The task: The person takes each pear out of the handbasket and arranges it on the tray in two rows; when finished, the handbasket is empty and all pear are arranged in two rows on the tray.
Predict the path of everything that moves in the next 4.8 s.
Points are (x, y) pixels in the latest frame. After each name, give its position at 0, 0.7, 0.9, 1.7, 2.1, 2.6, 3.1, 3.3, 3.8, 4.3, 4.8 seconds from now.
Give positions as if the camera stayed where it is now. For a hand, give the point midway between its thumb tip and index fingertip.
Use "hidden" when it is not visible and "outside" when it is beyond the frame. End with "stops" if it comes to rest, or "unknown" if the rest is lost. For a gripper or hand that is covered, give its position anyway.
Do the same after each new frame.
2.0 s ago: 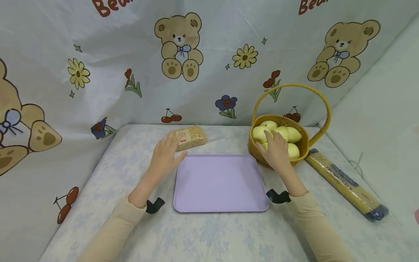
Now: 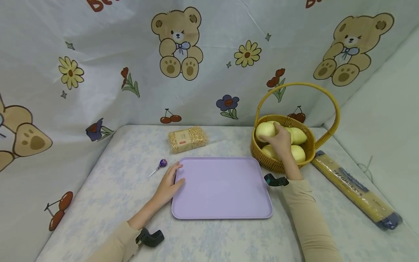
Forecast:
pale yellow pear: (266, 132) (255, 126) (248, 128) (207, 165) (202, 167) stops
right hand: (271, 129) (261, 123) (254, 125) (209, 162) (205, 165) (202, 167) (201, 167) (202, 166) (229, 143) (277, 129) (286, 132)

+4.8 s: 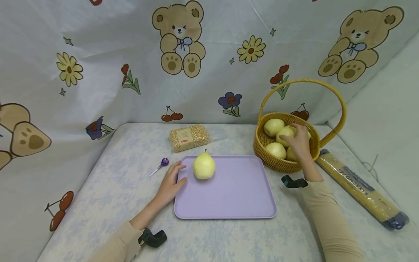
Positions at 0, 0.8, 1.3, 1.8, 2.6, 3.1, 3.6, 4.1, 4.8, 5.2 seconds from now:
pale yellow pear: (286, 136) (286, 136) (290, 132) (271, 130) (232, 158) (228, 165) stops
right hand: (290, 130) (291, 131) (294, 126) (275, 124) (234, 153) (230, 160) (229, 161) (230, 160) (231, 159) (236, 153)

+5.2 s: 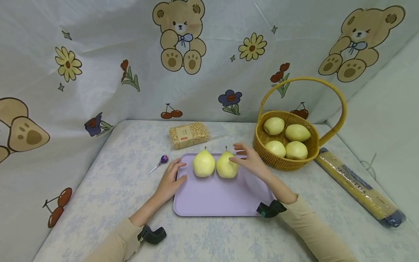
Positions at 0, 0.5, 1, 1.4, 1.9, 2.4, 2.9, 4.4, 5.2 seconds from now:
pale yellow pear: (275, 149) (275, 149) (273, 147) (273, 147) (274, 146) (275, 138) (261, 150) (250, 165) (250, 165)
right hand: (236, 151) (275, 136) (277, 142) (276, 144) (276, 142) (278, 132) (263, 144) (250, 160) (266, 146)

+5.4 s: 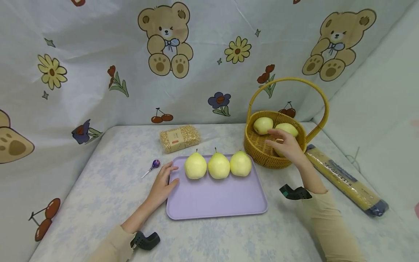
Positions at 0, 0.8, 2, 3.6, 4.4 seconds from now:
pale yellow pear: (282, 146) (282, 146) (247, 143) (198, 198) (197, 198)
right hand: (270, 136) (283, 143) (253, 139) (198, 193) (198, 192)

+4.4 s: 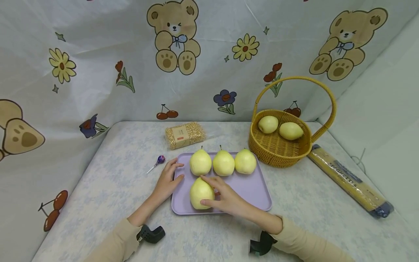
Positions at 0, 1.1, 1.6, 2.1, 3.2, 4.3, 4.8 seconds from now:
pale yellow pear: (291, 131) (291, 131) (289, 131) (286, 133) (276, 141) (233, 191) (231, 192)
right hand: (203, 189) (291, 117) (294, 124) (290, 130) (278, 138) (234, 194) (231, 196)

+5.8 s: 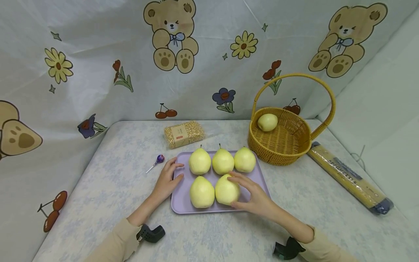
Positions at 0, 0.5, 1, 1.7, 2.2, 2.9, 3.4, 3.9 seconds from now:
right hand: (232, 193) (232, 193) (228, 194) (236, 188) (263, 124) (269, 119) stops

